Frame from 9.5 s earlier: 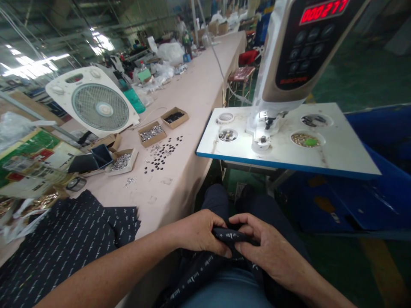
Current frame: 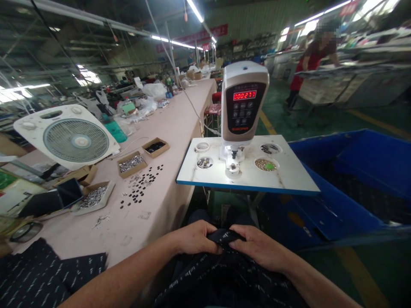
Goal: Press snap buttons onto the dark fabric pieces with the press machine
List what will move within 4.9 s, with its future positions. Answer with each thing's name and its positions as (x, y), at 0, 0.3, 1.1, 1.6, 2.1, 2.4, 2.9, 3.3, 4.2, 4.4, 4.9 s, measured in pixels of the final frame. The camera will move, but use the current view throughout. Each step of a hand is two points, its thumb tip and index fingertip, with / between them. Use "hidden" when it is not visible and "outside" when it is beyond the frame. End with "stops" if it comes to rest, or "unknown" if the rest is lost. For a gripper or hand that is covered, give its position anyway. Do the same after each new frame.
dark printed fabric piece: (222, 272) (225, 269) (226, 235) (226, 205) (230, 187) (229, 184) stops
left hand: (221, 254)/(219, 252) (229, 253)/(231, 251) (229, 222)/(226, 220) (229, 189)/(230, 190) (234, 169)/(233, 169) (233, 166)/(231, 167) (233, 166)/(231, 167) (234, 165)/(230, 166) (232, 166)/(228, 165) stops
right hand: (228, 238)/(233, 247) (233, 232)/(228, 236) (232, 213)/(239, 222) (232, 182)/(232, 189) (236, 163)/(236, 166) (236, 160)/(236, 164) (236, 159)/(237, 163) (236, 159)/(236, 163) (237, 161)/(238, 166) (240, 160)/(240, 167) (240, 161)/(238, 163)

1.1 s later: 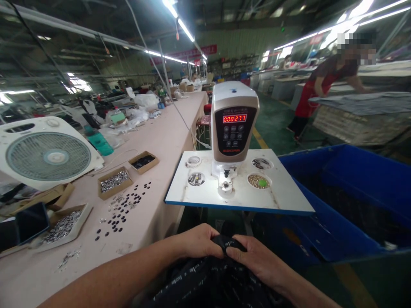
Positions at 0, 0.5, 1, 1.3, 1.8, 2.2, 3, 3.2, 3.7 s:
dark printed fabric piece: (218, 276) (218, 234) (222, 210) (221, 206) (221, 206) (222, 206) stops
left hand: (222, 258)/(218, 255) (221, 215)/(222, 215) (226, 188)/(225, 189) (225, 184)/(223, 185) (225, 184)/(222, 184) (225, 184)/(222, 184) (224, 185)/(220, 182) stops
right hand: (225, 247)/(233, 256) (224, 208)/(224, 213) (227, 182)/(228, 185) (227, 179)/(228, 182) (227, 177)/(229, 181) (228, 177)/(228, 180) (229, 178)/(230, 183) (232, 177)/(232, 184) (231, 178)/(230, 180)

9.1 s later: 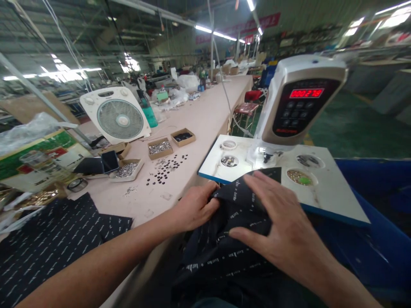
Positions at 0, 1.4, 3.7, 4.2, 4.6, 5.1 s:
dark printed fabric piece: (234, 235) (233, 264) hidden (209, 232) (233, 270) (235, 283)
small black snap button: hidden hidden (167, 175) (194, 209) (240, 265) (239, 281)
left hand: (216, 197)/(219, 199) (219, 247)/(215, 242) unknown
right hand: (239, 221)/(249, 179) (237, 230)/(229, 226) (169, 176)/(169, 178) (197, 193)/(200, 195) (243, 266)/(244, 262) (245, 289)/(238, 279)

